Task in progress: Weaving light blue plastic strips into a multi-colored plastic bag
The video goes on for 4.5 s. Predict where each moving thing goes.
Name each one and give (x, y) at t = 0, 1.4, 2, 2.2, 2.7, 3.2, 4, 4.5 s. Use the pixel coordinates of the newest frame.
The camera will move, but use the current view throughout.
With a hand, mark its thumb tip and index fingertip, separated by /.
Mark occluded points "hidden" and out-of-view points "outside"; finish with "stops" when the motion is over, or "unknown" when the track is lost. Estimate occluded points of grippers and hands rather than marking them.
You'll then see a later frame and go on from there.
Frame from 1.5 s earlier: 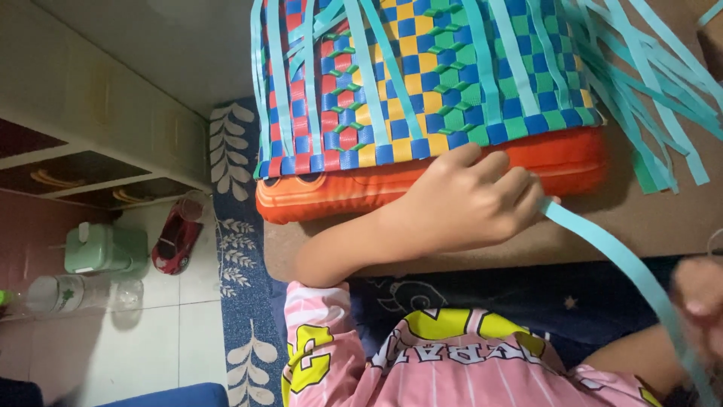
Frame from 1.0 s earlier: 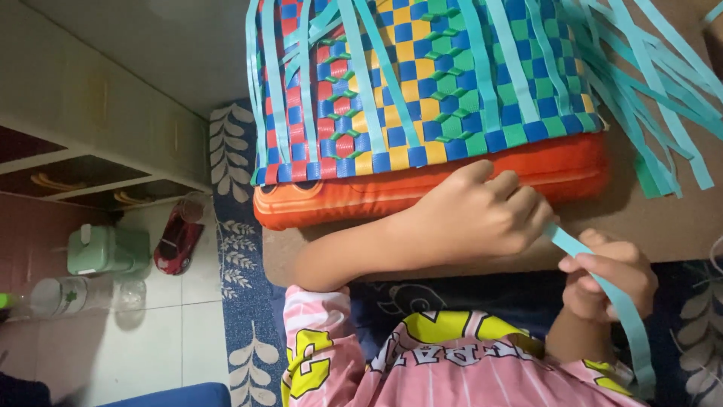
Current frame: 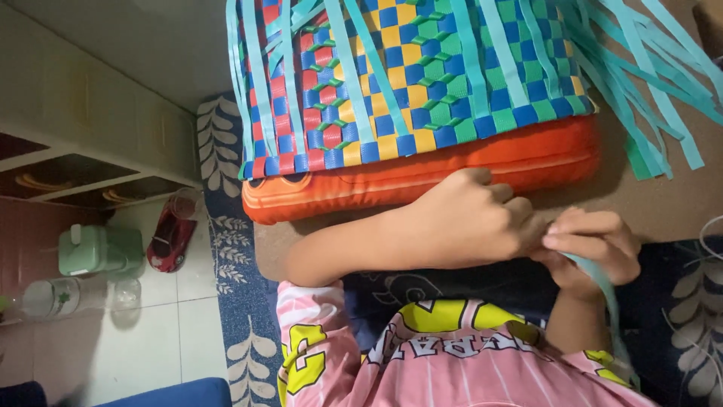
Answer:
light blue plastic strip: (604, 288) (664, 272) (656, 239) (653, 245) (593, 271) (594, 278) (581, 256) (570, 237)
left hand: (532, 226)/(519, 217) (529, 174)/(529, 163) (472, 127)/(484, 114) (466, 136)/(477, 122) (442, 165)/(446, 160) (444, 161)/(447, 161) stops
right hand: (530, 244)/(548, 238) (600, 194)/(606, 197) (589, 160)/(594, 151) (577, 169)/(584, 161) (555, 207)/(557, 205) (541, 197)/(544, 192) (538, 193)/(547, 189) (545, 211)/(553, 205)

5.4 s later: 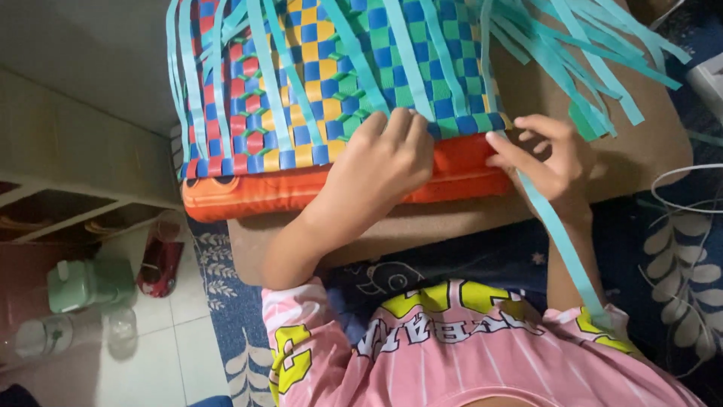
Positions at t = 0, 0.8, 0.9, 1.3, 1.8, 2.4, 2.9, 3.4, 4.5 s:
multi-colored woven bag with orange cushion inside: (341, 90) (331, 91) (331, 92) (324, 92) (329, 97) (333, 103) (341, 101) (340, 96) (324, 90)
light blue plastic strip: (529, 190) (500, 151) (502, 153) (489, 151) (493, 149) (478, 151) (487, 143) (488, 122) (467, 94)
left hand: (404, 136)/(404, 141) (401, 142)/(404, 145) (402, 144)/(402, 146) (403, 147)/(404, 154) (405, 148)/(407, 153) (394, 171)/(396, 171) (423, 173)/(430, 163) (433, 165)/(433, 168) (439, 191)/(422, 174)
right hand: (495, 148)/(493, 136) (516, 162)/(518, 157) (531, 168)/(536, 165) (510, 157)/(511, 157) (506, 157)/(510, 145) (492, 212)/(503, 201) (493, 209)/(505, 199) (483, 178)/(485, 168) (499, 199)/(496, 193)

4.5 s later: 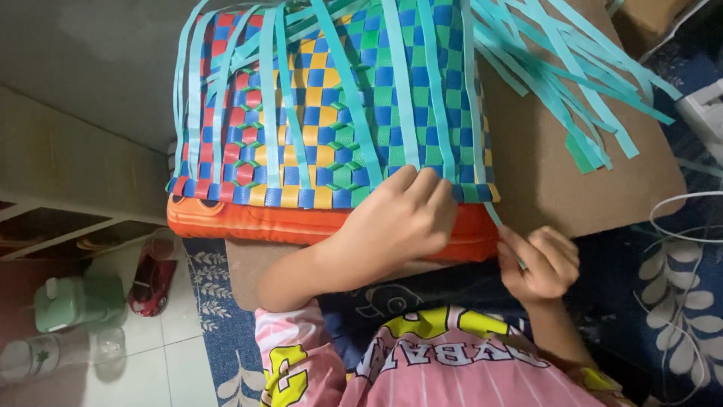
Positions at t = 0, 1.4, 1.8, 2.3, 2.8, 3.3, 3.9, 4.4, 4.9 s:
light blue plastic strip: (476, 136) (486, 117) (487, 110) stops
turquoise plastic strip: hidden hidden hidden hidden (547, 99) (539, 123) (511, 220) (510, 195) (516, 223)
left hand: (443, 219)/(426, 203) (442, 199)/(440, 197) (446, 204)/(442, 194) (449, 207)/(439, 204) (446, 209)/(437, 206) (446, 208)/(443, 201) (506, 196)/(566, 225) (466, 173)/(495, 156) (469, 177)/(492, 173)
right hand: (500, 229)/(497, 222) (504, 191)/(501, 186) (586, 165)/(601, 143) (602, 171)/(621, 160) (593, 174)/(595, 172) (616, 197)/(614, 196) (690, 259)/(684, 252) (648, 250)/(641, 245) (653, 273)/(658, 262)

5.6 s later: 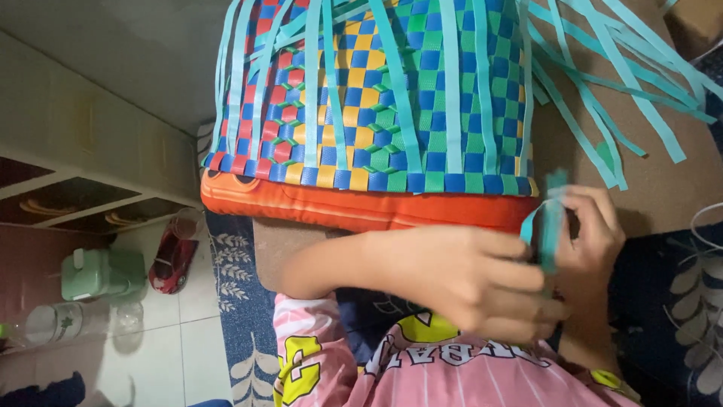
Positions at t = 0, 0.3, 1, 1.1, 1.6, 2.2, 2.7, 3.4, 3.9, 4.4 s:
turquoise plastic strip: (540, 220) (528, 250) (538, 217) (545, 223) (566, 261) (588, 323) (579, 313) (551, 304) (549, 296) (537, 278)
left hand: (526, 317)/(552, 315) (516, 312)/(543, 308) (532, 234)/(565, 231) (540, 260)/(567, 256) (541, 297)/(562, 290) (456, 180)/(470, 171) (507, 213)/(507, 212) (503, 202)/(504, 204) (506, 208)/(505, 207) (488, 183)/(497, 178)
right hand: (546, 206)/(550, 204) (551, 207)/(553, 205) (565, 224)/(591, 203) (553, 212)/(580, 186) (540, 206)/(546, 196) (544, 250)/(552, 246) (521, 247)/(547, 237) (519, 215)/(528, 215) (513, 216)/(524, 220) (528, 193)/(524, 199)

